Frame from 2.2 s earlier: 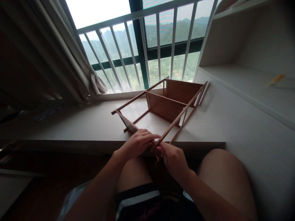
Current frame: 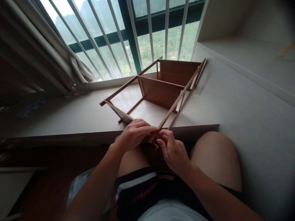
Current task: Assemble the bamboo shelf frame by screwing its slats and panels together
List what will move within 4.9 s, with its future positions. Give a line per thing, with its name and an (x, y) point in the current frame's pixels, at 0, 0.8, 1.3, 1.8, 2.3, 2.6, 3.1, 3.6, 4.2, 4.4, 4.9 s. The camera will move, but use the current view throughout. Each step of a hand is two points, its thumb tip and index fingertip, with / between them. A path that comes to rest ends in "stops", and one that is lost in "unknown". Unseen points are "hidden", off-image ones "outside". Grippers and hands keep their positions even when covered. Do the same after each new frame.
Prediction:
small metal hex key: (167, 153) (170, 155) (170, 150) (167, 148) (167, 150) (167, 152) (167, 154) (169, 145) (167, 145) (168, 145) (163, 144)
left hand: (148, 132)/(158, 129) (148, 132)/(158, 129) (149, 132)/(158, 129) (149, 133)/(158, 129) (148, 156)/(149, 153) (166, 164)/(167, 164) (160, 150)/(162, 152) (165, 143)/(168, 143) (164, 141)/(167, 142) (164, 141)/(167, 142) (161, 140)/(164, 141)
right hand: (159, 140)/(159, 136) (160, 140)/(159, 138) (160, 137)/(159, 140) (158, 136)/(158, 143) (160, 157)/(165, 167) (167, 165)/(165, 167) (172, 160)/(171, 161) (175, 154)/(172, 157) (172, 153)/(170, 156) (172, 153)/(169, 156) (167, 144)/(165, 156)

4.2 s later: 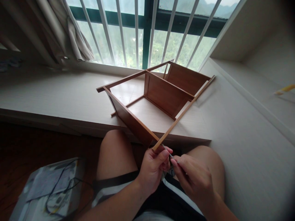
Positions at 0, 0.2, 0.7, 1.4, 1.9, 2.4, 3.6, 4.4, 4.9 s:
small metal hex key: (170, 155) (170, 156) (168, 155) (166, 153) (166, 152) (166, 152) (162, 151) (166, 155) (166, 154)
left hand: (169, 152)/(171, 153) (169, 152)/(170, 153) (166, 149)/(167, 151) (164, 149)/(166, 151) (164, 150)/(166, 151) (163, 149)/(166, 150) (160, 147)/(161, 149) stops
right hand: (174, 166)/(172, 169) (173, 167)/(171, 169) (172, 156)/(168, 169) (172, 155)/(171, 172) (169, 161)/(168, 170) (169, 161)/(167, 167) (168, 152)/(167, 169) (167, 160)/(171, 153) (169, 159)/(170, 154)

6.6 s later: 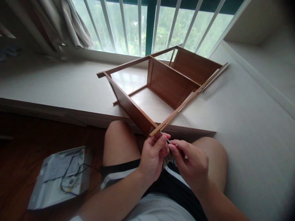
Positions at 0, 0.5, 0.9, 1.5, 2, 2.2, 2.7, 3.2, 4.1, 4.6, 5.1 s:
small metal hex key: (168, 141) (168, 141) (166, 141) (169, 141) (166, 141) (166, 142) (166, 141) (164, 138) stops
left hand: (166, 137)/(169, 137) (164, 136)/(166, 136) (165, 135)/(165, 139) (168, 138)/(168, 139) (164, 136)/(166, 137) (163, 137)/(165, 138) (163, 136)/(166, 137) (160, 135)/(164, 134) stops
right hand: (171, 149)/(169, 147) (170, 146)/(168, 148) (170, 140)/(168, 151) (175, 142)/(174, 151) (168, 150)/(166, 150) (168, 152)/(166, 151) (169, 150)/(167, 149) (169, 147)/(169, 150) (169, 142)/(168, 149) (167, 148)/(163, 146) (165, 148)/(163, 148)

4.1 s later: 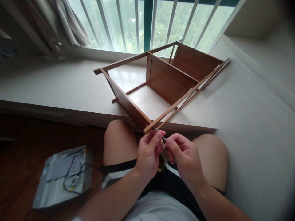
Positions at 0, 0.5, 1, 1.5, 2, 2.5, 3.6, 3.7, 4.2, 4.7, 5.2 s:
small metal hex key: (163, 138) (161, 137) (161, 137) (160, 136) (160, 136) (159, 136) (160, 135) (160, 136) (158, 135) stops
left hand: (160, 133)/(163, 134) (158, 133)/(161, 133) (158, 133)/(161, 133) (157, 131)/(160, 133) (157, 132)/(161, 132) (156, 132)/(159, 132) (157, 132)/(161, 132) (157, 132)/(161, 133) (154, 132)/(158, 131) stops
right hand: (168, 140)/(167, 148) (166, 146)/(162, 144) (164, 146)/(162, 147) (165, 136)/(164, 146) (164, 144)/(162, 145) (164, 145)/(160, 144) (165, 140)/(164, 147) (163, 144)/(162, 148) (162, 145)/(159, 144) (161, 146)/(157, 143) (161, 137)/(159, 146)

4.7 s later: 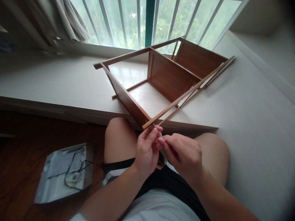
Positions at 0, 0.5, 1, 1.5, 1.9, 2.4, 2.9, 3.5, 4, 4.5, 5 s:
small metal hex key: (160, 134) (160, 134) (159, 133) (158, 132) (157, 132) stops
left hand: (157, 130)/(160, 129) (156, 129)/(159, 129) (156, 128)/(159, 130) (155, 128)/(159, 128) (154, 128)/(158, 128) stops
right hand: (163, 145)/(159, 142) (164, 135)/(162, 145) (164, 133)/(162, 145) (162, 140)/(159, 144) (161, 138)/(158, 143) (159, 133)/(159, 142) (159, 139)/(157, 143) (158, 140)/(156, 141) (157, 137)/(155, 142) (159, 131)/(158, 141) (161, 132)/(158, 143)

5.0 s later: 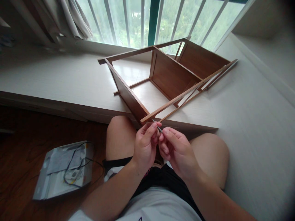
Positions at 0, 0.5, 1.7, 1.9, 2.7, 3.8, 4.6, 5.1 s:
small metal hex key: (159, 130) (157, 128) (157, 127) (156, 127) (157, 128) (154, 127) stops
left hand: (156, 124)/(160, 125) (153, 124)/(157, 125) (152, 123)/(157, 124) (151, 122)/(156, 124) (153, 123)/(158, 124) (150, 122)/(153, 122) stops
right hand: (165, 130)/(162, 141) (160, 138)/(156, 139) (158, 133)/(156, 138) (159, 130)/(156, 138) (161, 131)/(159, 139) (156, 135)/(153, 136) (157, 127)/(154, 136) (157, 128)/(155, 138)

